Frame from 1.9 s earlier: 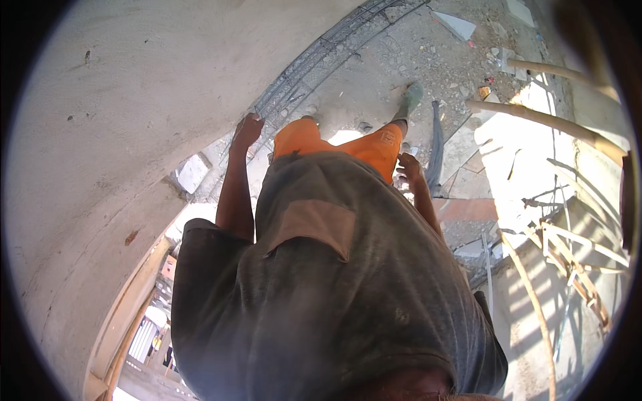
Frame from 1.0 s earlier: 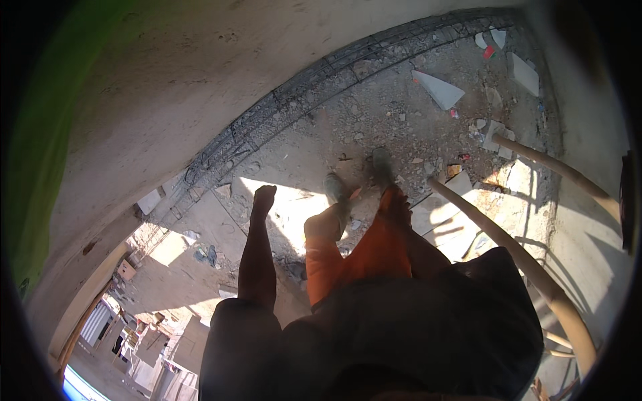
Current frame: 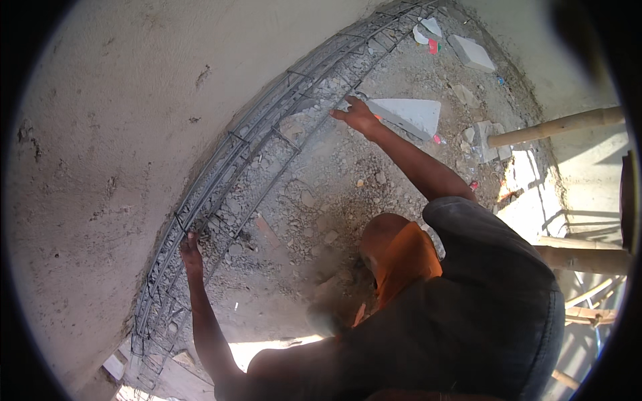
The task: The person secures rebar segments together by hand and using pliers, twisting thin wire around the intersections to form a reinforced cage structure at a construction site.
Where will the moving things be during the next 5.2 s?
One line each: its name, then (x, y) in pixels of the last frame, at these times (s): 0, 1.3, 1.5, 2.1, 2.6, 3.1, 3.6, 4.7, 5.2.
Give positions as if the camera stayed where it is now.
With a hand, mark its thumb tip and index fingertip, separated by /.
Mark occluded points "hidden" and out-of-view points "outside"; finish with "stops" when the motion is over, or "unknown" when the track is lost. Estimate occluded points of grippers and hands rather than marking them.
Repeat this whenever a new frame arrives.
long steel rebar cage: (261, 142) (232, 189) (236, 200) (334, 197) (327, 224) (313, 227) (288, 251) (275, 260) (277, 256)
left hand: (191, 234)/(196, 234) (180, 256)/(194, 253) (174, 273)/(187, 267) (216, 327)/(221, 322) (218, 328)/(224, 327) (226, 319)/(232, 317) (231, 311)/(239, 312) (238, 331)/(242, 332) (242, 329)/(249, 331)
right hand: (330, 113)/(347, 97) (337, 84)/(344, 93) (345, 68)/(353, 80) (346, 160)/(347, 168) (341, 185)/(341, 192) (349, 176)/(345, 176) (353, 169)/(350, 171) (371, 177)/(363, 170) (367, 161)/(363, 160)

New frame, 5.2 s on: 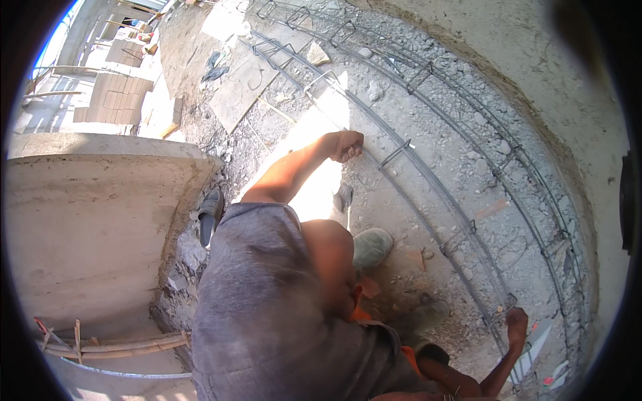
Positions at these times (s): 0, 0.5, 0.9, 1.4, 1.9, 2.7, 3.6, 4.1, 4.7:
long steel rebar cage: (436, 200) (436, 205) (439, 208) (445, 204) (439, 207) (426, 215) (467, 257) (455, 245) (455, 245)
long-handled metal pliers: hidden hidden hidden hidden hidden hidden hidden (472, 36) (538, 272)
left hand: (363, 140)/(360, 148) (368, 139)/(352, 137) (315, 138)/(314, 142) (356, 111)/(353, 107) (403, 64)/(402, 57) (394, 69)/(396, 64) (366, 17)/(363, 11) outside (480, 230)/(504, 223)
right hand: (510, 316)/(511, 313) (497, 314)/(496, 312) (500, 315)/(501, 309) (507, 322)/(512, 310) (503, 311)/(508, 299) (498, 311)/(501, 300) (495, 305)/(495, 302) (491, 257)/(499, 222) (510, 285)/(532, 243)

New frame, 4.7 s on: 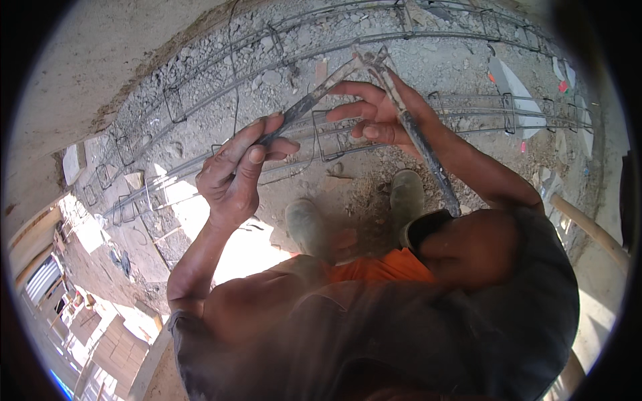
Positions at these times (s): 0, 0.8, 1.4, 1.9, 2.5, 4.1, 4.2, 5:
long-handled metal pliers: (366, 70) (352, 87) (353, 90) (507, 177) (436, 148) hidden hidden hidden
thin tie wire: (236, 90) (288, 143) (314, 171) hidden hidden hidden hidden hidden
left hand: (255, 153)/(257, 119) (342, 159)/(340, 118) (294, 163)/(294, 129) (163, 223)/(166, 201) (189, 205)/(196, 183) unknown
right hand: (363, 119)/(332, 65) (406, 78)/(355, 78) (335, 114)/(337, 120) (446, 208)/(441, 189) (380, 164)/(382, 159) unknown

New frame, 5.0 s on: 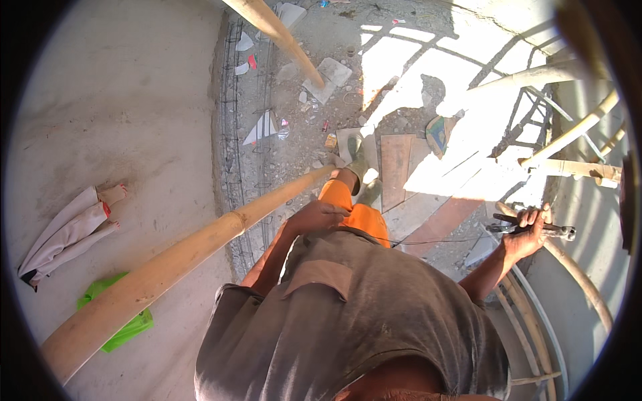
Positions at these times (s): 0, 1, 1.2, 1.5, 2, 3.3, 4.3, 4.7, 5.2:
long steel rebar cage: (266, 170) (266, 170) (266, 170) (266, 170) (266, 170) (266, 170) (261, 68) (259, 65) (260, 61)
long-handled metal pliers: (537, 228) outside outside outside outside (280, 11) stops
thin tie wire: (441, 242) outside outside outside hidden hidden hidden hidden hidden
left hand: (340, 216)/(342, 218) (314, 83)/(311, 80) (319, 49)/(315, 50) (330, 23)/(324, 28) (322, 24)/(310, 35) (265, 51)/(275, 51) (270, 53)/(268, 57) stops
right hand: (543, 213)/(546, 202) outside outside outside outside (275, 7)/(277, 5) (279, 17)/(275, 16) (263, 16)/(260, 16) (272, 14)/(266, 17)

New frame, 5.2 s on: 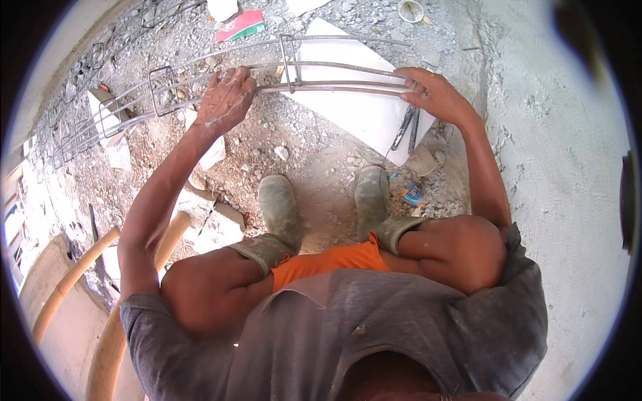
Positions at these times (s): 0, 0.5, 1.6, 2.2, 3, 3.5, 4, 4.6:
long steel rebar cage: (206, 80) (204, 80) (217, 76) (207, 73) (217, 74) (218, 67) (222, 72) (214, 76)
thin tie wire: hidden hidden hidden (397, 144) (397, 144) (397, 144) (437, 97) (514, 121)
left hand: (252, 87)/(250, 81) (254, 89)/(255, 81) (267, 42)/(259, 44) (277, 41)/(274, 44) (290, 35)/(272, 47) stops
right hand: (409, 91)/(402, 71) (416, 74)/(411, 68) (439, 48)/(434, 44) (408, 35)/(403, 33) (405, 37)/(400, 33) (409, 35)/(406, 32) (446, 94)/(448, 106) (547, 91)/(545, 70)

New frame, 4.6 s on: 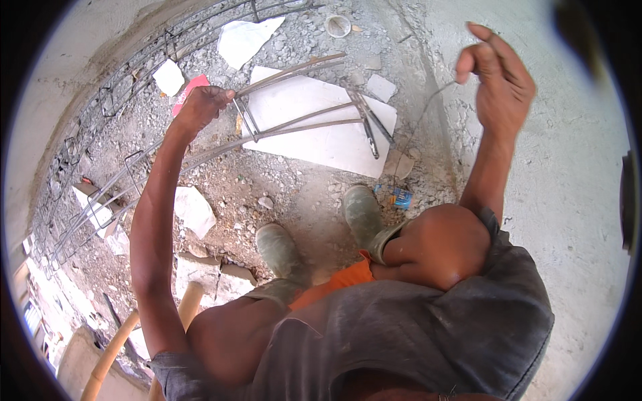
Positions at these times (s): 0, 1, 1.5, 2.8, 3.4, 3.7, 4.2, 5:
long steel rebar cage: (186, 145) (175, 149) (179, 146) (172, 147) (167, 152) (170, 150) stops
thin tie wire: (425, 108) (226, 99) hidden (242, 75) (241, 75) (360, 60) (380, 63) (217, 68)
left hand: (238, 92)/(229, 106) (227, 87)/(231, 82) (229, 102)/(223, 100) (239, 78)/(237, 85) (245, 78)/(239, 87) (245, 78)/(239, 86) (245, 78)/(240, 84) (249, 87)/(243, 90)
right hand: (481, 50)/(471, 30) (253, 98)/(250, 91) (230, 98)/(230, 89) (255, 70)/(266, 52) (261, 73)/(266, 63) (274, 117)/(261, 95) (270, 115)/(266, 108) (224, 45)/(216, 47)

